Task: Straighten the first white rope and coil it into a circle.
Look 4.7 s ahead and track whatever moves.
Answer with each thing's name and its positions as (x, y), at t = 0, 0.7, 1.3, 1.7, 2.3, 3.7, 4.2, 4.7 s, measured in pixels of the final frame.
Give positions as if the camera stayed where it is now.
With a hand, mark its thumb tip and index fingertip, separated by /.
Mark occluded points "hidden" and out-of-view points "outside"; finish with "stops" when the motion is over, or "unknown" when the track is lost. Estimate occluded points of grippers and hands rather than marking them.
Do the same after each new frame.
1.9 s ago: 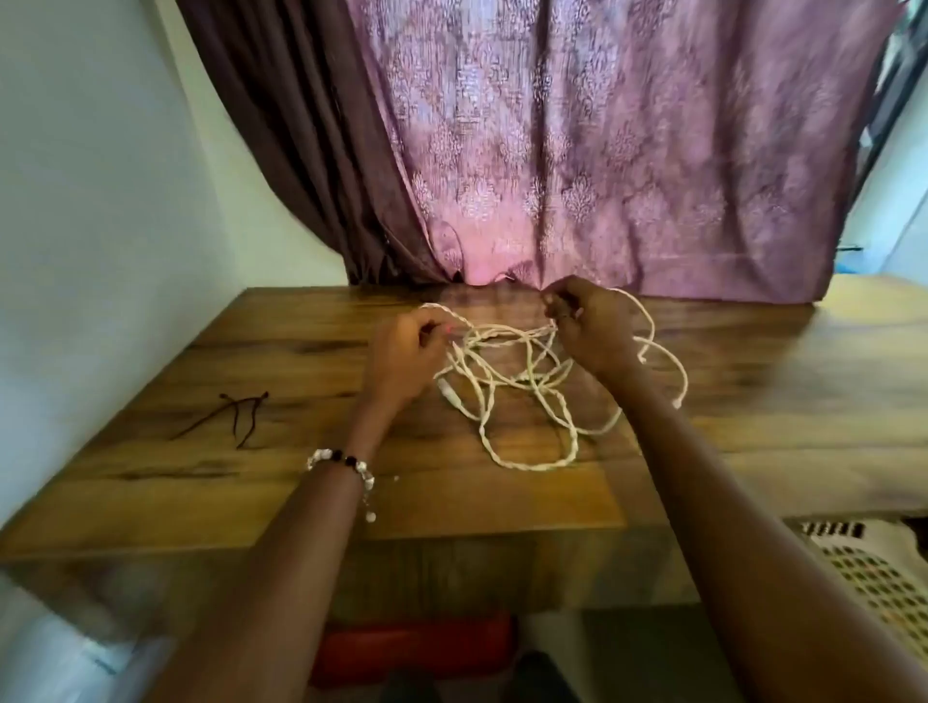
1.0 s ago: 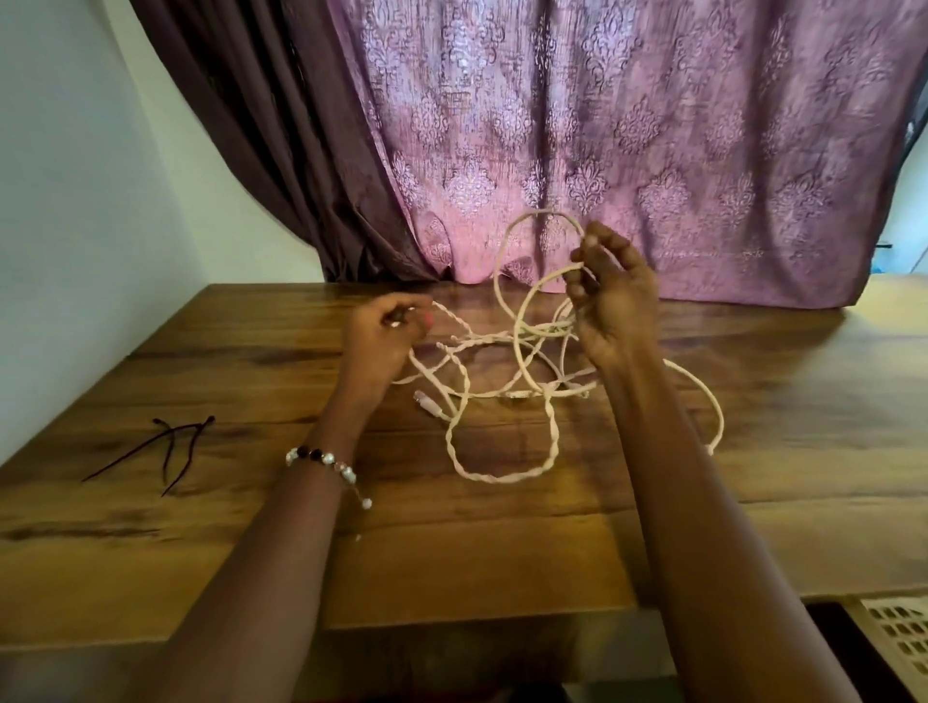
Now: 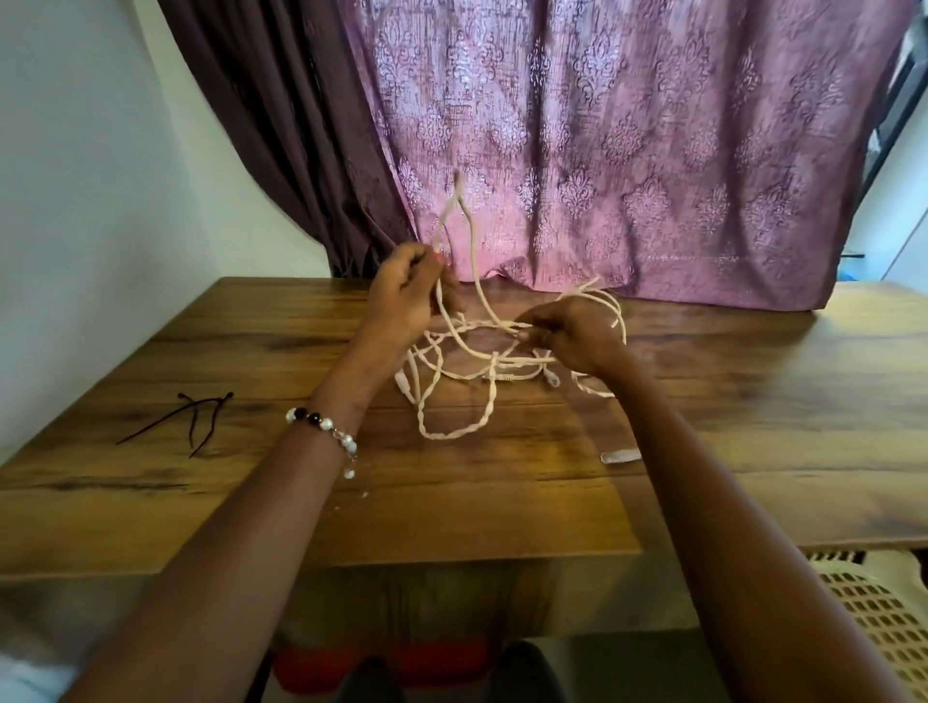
smooth white rope cable: (471, 312) (435, 311) (445, 314) (429, 271) (530, 273) (348, 288) (416, 285) (423, 220)
twisted white rope cable: (496, 365) (552, 345) (497, 379) stops
left hand: (439, 256)/(443, 269) (330, 256)/(343, 263) (377, 255)/(366, 240) (347, 279)/(322, 258) (544, 297)/(537, 293) (306, 251)/(316, 246) (326, 295)/(332, 264) (410, 290)/(406, 274)
right hand: (523, 336)/(517, 324) (654, 285)/(637, 293) (502, 379)/(513, 370) (523, 277)/(539, 293) (531, 234)/(530, 231) (610, 336)/(597, 333) (489, 381)/(459, 361) (497, 268)/(478, 261)

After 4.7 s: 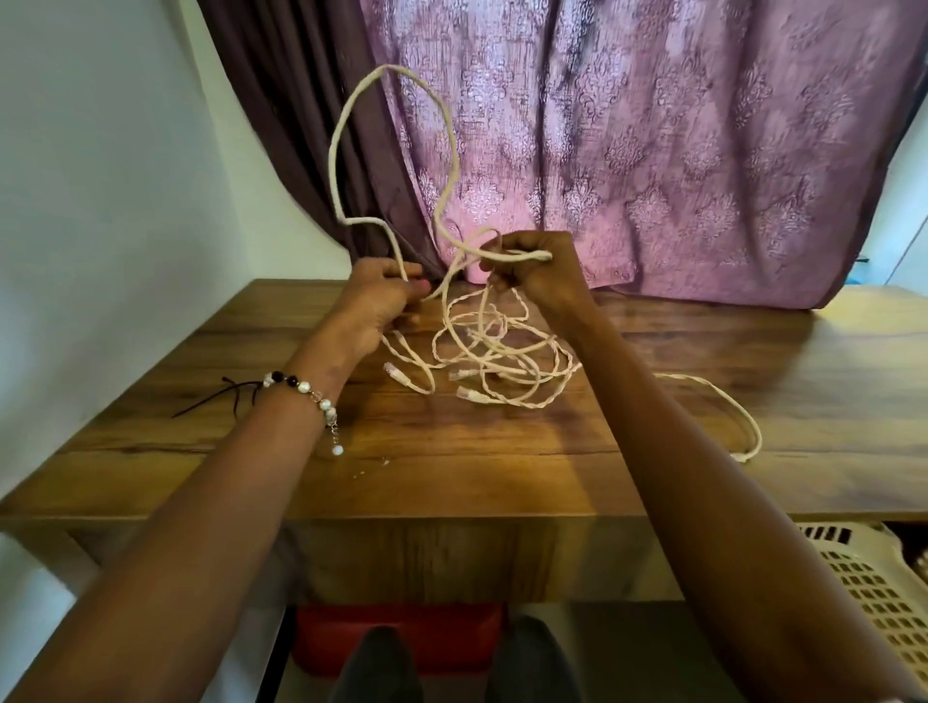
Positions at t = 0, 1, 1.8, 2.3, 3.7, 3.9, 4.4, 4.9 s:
smooth white rope cable: (439, 225) (434, 232) (341, 227) (343, 231) (351, 256) (350, 260) (367, 267) (300, 287)
twisted white rope cable: (505, 355) (505, 355) (518, 342) (499, 348) (479, 355) (485, 353) (485, 353) (535, 342)
left hand: (427, 286)/(424, 272) (444, 257)/(453, 261) (337, 228)/(345, 230) (370, 259)/(357, 244) (380, 269)/(367, 265) (378, 268)/(362, 269) (354, 268)/(366, 276) (304, 293)/(303, 283)
right hand: (504, 267)/(487, 260) (513, 343)/(546, 276) (653, 302)/(644, 306) (452, 329)/(490, 260) (510, 317)/(495, 310) (481, 332)/(492, 302) (497, 262)/(500, 278) (439, 364)/(436, 343)

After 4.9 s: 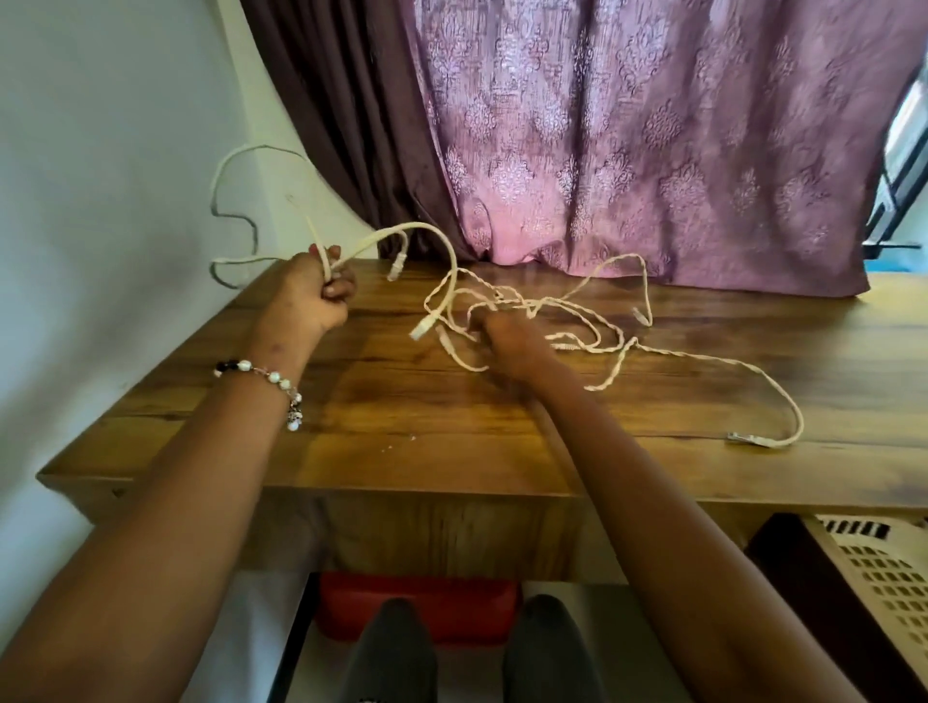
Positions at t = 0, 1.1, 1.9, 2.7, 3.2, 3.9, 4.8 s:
smooth white rope cable: (331, 261) (450, 318) (455, 296) (440, 302) (444, 313) (454, 307) (465, 310)
twisted white rope cable: (566, 322) (631, 326) stops
left hand: (334, 266)/(334, 256) (401, 295)/(416, 315) (486, 337)/(474, 334) (361, 219)/(390, 204) (443, 270)/(443, 261) (403, 251)/(414, 270) (411, 249)/(425, 275)
right hand: (466, 341)/(464, 320) (487, 343)/(487, 334) (504, 317)/(498, 288) (450, 316)/(456, 317) (458, 299)/(456, 286) (491, 284)/(488, 274) (489, 283)/(489, 260)

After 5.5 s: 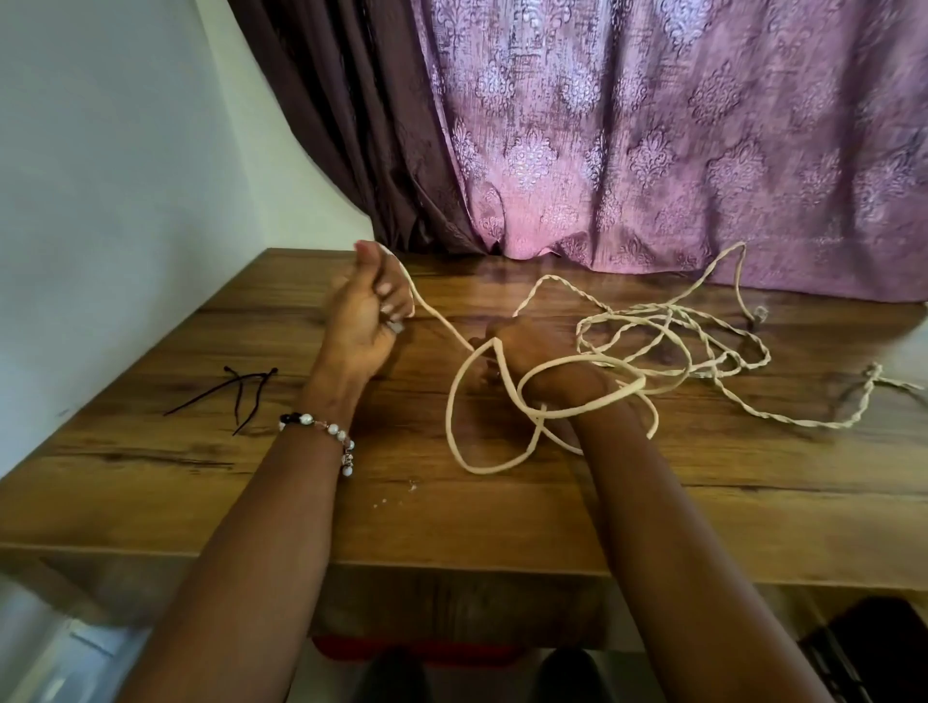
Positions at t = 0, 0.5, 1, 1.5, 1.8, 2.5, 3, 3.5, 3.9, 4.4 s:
smooth white rope cable: (515, 384) (554, 342) (539, 334) (476, 321) (455, 302) (498, 320) (497, 322) (433, 287) (416, 285) (402, 271)
left hand: (368, 241)/(389, 267) (454, 296)/(466, 311) (418, 263)/(423, 302) (341, 252)/(359, 277) (342, 255)/(358, 271) (466, 308)/(468, 301) (456, 278)/(468, 319) (372, 251)/(391, 272) (354, 246)/(367, 260) (337, 253)/(347, 275)

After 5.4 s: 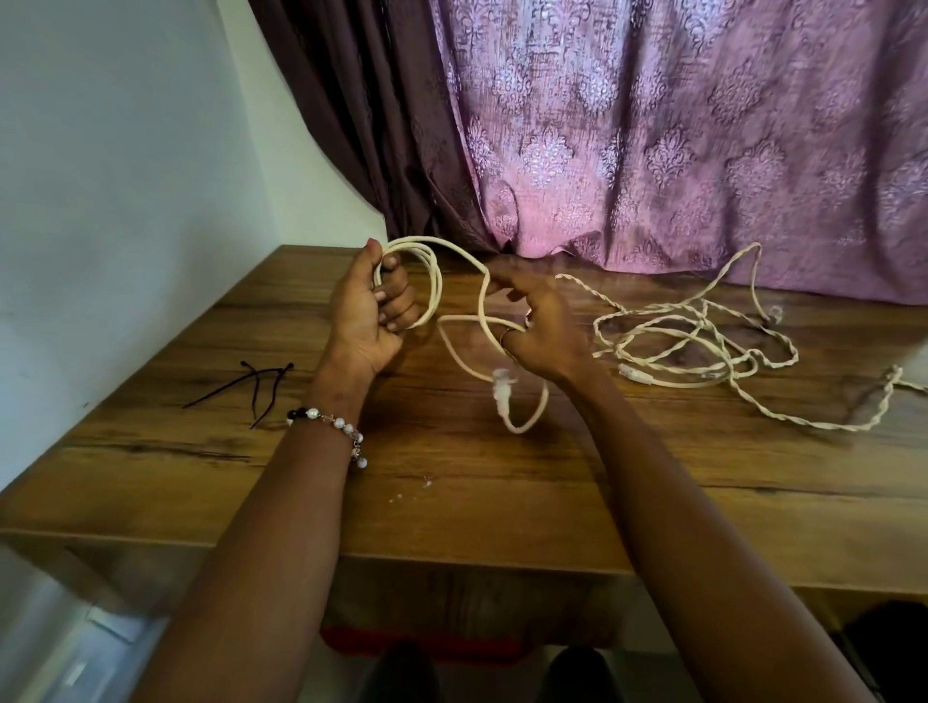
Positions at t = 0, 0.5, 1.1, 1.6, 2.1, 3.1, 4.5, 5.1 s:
smooth white rope cable: (438, 302) (438, 300) (430, 307) (471, 306) (467, 306) (444, 314) (429, 288) (442, 304)
left hand: (376, 245)/(392, 267) (377, 246)/(397, 266) (400, 242)/(449, 259) (460, 279)/(453, 290) (432, 262)/(435, 296) (449, 280)/(469, 308) (372, 241)/(397, 269) (418, 260)/(441, 284)
right hand: (493, 320)/(486, 274) (478, 321)/(476, 297) (452, 336)/(460, 324) (514, 301)/(512, 287) (557, 310)/(535, 286) (461, 359)/(459, 351) (516, 315)/(505, 303) (490, 299)/(493, 307)

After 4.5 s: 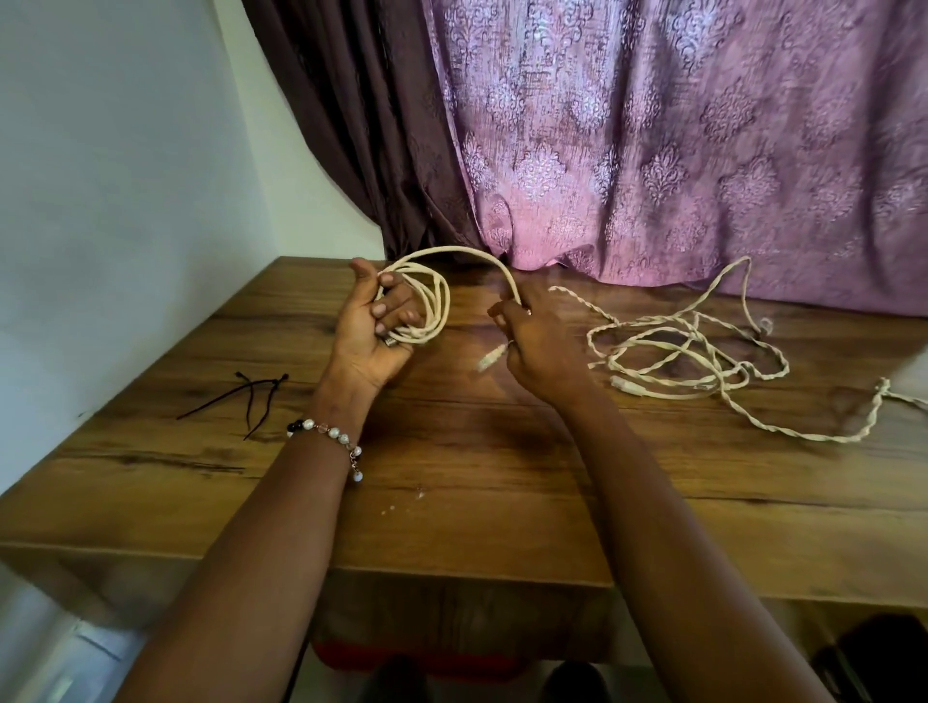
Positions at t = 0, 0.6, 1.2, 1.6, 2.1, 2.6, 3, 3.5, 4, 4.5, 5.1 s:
smooth white rope cable: (423, 300) (437, 316) (460, 317) (469, 320) (471, 327) (483, 330) (468, 332) (468, 326) (485, 368) (485, 332) (478, 354)
left hand: (367, 254)/(391, 282) (413, 273)/(435, 296) (470, 304)/(489, 306) (466, 299)/(481, 308) (467, 305)/(469, 315) (461, 298)/(475, 289) (425, 275)/(452, 283) (452, 272)/(456, 297) (490, 330)/(497, 325) (454, 292)/(469, 297) (465, 298)/(484, 317)
right hand: (509, 327)/(498, 315) (483, 311)/(486, 319) (452, 339)/(470, 336) (490, 312)/(514, 288) (486, 307)/(480, 306) (492, 323)/(493, 300) (470, 367)/(473, 295) (491, 293)/(491, 317) (492, 333)/(491, 306) (500, 300)/(489, 298) (493, 303)/(476, 308)

